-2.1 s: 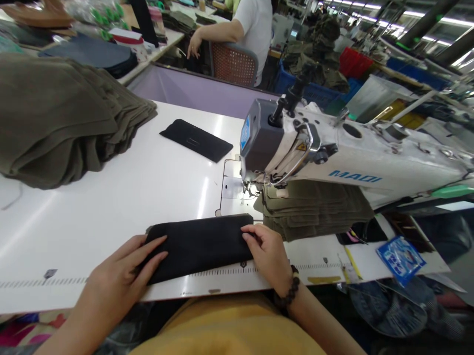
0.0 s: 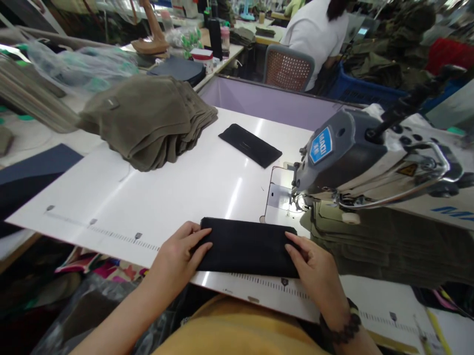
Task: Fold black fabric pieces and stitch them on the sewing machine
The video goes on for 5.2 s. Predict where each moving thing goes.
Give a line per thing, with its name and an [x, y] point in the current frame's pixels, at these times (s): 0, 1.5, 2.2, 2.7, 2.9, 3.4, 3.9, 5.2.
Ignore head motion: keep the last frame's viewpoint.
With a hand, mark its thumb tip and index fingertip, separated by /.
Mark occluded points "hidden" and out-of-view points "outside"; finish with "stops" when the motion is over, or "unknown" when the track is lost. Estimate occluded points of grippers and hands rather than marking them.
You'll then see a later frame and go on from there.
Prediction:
black and olive fabric piece: [247, 247] [245, 241] [245, 245] [233, 247] [243, 249] [265, 210] [280, 197] [285, 198]
left hand: [209, 239]/[213, 232] [244, 243]/[251, 229] [249, 251]/[255, 229] [214, 256]/[212, 215] [226, 272]/[229, 237] [260, 215]/[267, 199] [280, 209]/[284, 193] [290, 210]/[287, 195]
right hand: [289, 244]/[283, 234] [259, 247]/[254, 231] [250, 259]/[253, 231] [250, 260]/[253, 231] [252, 259]/[253, 231] [278, 251]/[274, 238] [293, 236]/[287, 230] [295, 225]/[294, 220]

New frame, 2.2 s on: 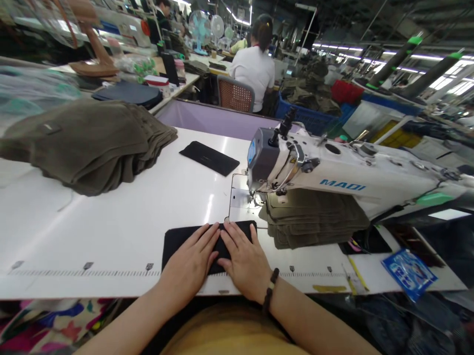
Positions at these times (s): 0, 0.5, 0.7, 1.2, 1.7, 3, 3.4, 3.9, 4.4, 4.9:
black and olive fabric piece: [213, 247] [201, 251] [210, 249] [229, 212] [240, 198] [245, 199] [245, 198] [242, 195] [239, 190] [236, 180]
left hand: [217, 251]/[222, 231] [182, 263]/[178, 226] [194, 273]/[196, 241] [225, 217]/[230, 203] [243, 209]/[245, 195] [250, 208]/[247, 196] [250, 208]/[247, 198] [250, 216]/[248, 215] [250, 211]/[249, 212] [249, 202]/[248, 203]
right hand: [219, 257]/[219, 232] [219, 259]/[219, 232] [220, 257]/[219, 231] [244, 245]/[239, 234] [252, 227]/[248, 224] [255, 219]/[254, 215] [255, 219]/[255, 216] [255, 223]/[255, 221] [255, 216]/[253, 213] [255, 215]/[253, 210]

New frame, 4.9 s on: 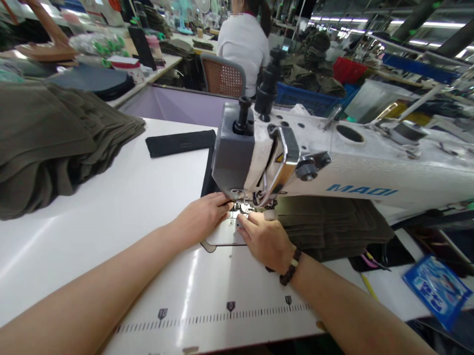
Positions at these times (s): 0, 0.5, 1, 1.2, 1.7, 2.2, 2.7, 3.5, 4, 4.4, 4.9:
black and olive fabric piece: [214, 183] [213, 183] [210, 179] [184, 206] [187, 231] [189, 214] [189, 196] [163, 189] [206, 242] [219, 215] [222, 206]
left hand: [231, 212]/[231, 212] [231, 213]/[233, 209] [230, 213]/[233, 207] [232, 232]/[231, 222] [222, 254]/[232, 244] [223, 237]/[233, 226] [225, 217]/[233, 212] [182, 190]/[198, 177] [186, 234]/[197, 213] [230, 235]/[231, 219] [232, 223]/[234, 210]
right hand: [239, 228]/[238, 220] [239, 229]/[239, 222] [239, 228]/[240, 223] [239, 233]/[239, 227] [235, 257]/[239, 248] [235, 243]/[239, 230] [236, 239]/[238, 222] [237, 237]/[238, 227] [238, 238]/[238, 228] [238, 243]/[235, 234] [237, 235]/[235, 223]

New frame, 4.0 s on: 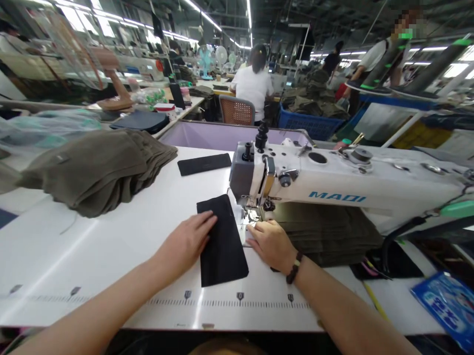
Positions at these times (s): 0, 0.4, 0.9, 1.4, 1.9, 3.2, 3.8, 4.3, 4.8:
black and olive fabric piece: [221, 240] [232, 219] [234, 212] [233, 209] [233, 209] [228, 194] [207, 232] [208, 226] [208, 209]
left hand: [207, 231]/[215, 216] [240, 236]/[241, 224] [242, 227]/[244, 217] [242, 223]/[244, 217] [242, 221]/[243, 216] [242, 215]/[242, 219] [241, 249]/[239, 244] [236, 248]/[245, 240] [236, 225]/[244, 222]
right hand: [247, 239]/[246, 231] [246, 243]/[245, 236] [246, 237]/[244, 227] [247, 233]/[244, 224] [247, 233]/[244, 221] [248, 232]/[246, 223] [247, 242]/[247, 239] [245, 243]/[248, 243] [246, 235]/[246, 225]

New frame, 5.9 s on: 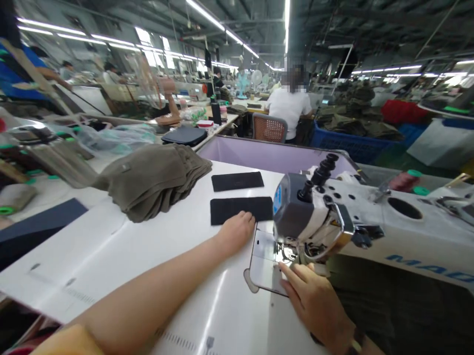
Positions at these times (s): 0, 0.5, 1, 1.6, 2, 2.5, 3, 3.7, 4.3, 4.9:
black and olive fabric piece: [241, 209] [240, 196] stops
black and olive fabric piece: [396, 301] [396, 301] [396, 301] [377, 305] [375, 299] [373, 295] [396, 331] [225, 343] [231, 300] [235, 301]
left hand: [249, 228]/[252, 226] [251, 285]/[249, 274] [246, 276]/[246, 271] [245, 275]/[247, 269] [245, 276]/[248, 273] [245, 278]/[258, 265] [283, 326]/[299, 300] [170, 337]/[193, 323] [192, 317]/[198, 309] [197, 295]/[202, 267]

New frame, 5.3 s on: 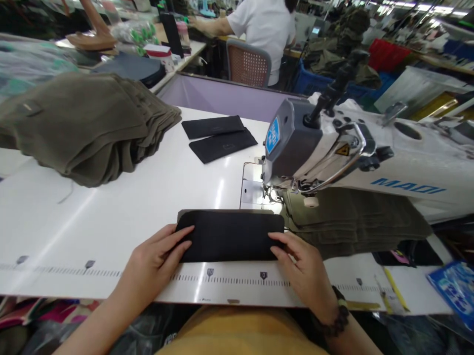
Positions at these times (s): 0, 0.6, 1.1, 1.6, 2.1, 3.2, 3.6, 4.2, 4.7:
black and olive fabric piece: [230, 236] [225, 234] [225, 234] [229, 233] [229, 237] [229, 234] [227, 230] [246, 195] [256, 190]
left hand: [187, 243]/[191, 228] [189, 241]/[193, 225] [184, 240]/[190, 224] [192, 232]/[196, 223] [188, 232]/[194, 223] [212, 234]/[223, 224] [229, 240]/[228, 213] [255, 217]/[250, 196] [264, 206]/[259, 193]
right hand: [275, 247]/[268, 239] [269, 236]/[264, 227] [269, 235]/[263, 226] [269, 235]/[264, 227] [266, 237]/[264, 229] [249, 238]/[236, 233] [231, 248]/[233, 220] [264, 243]/[263, 224] [270, 228]/[268, 214]

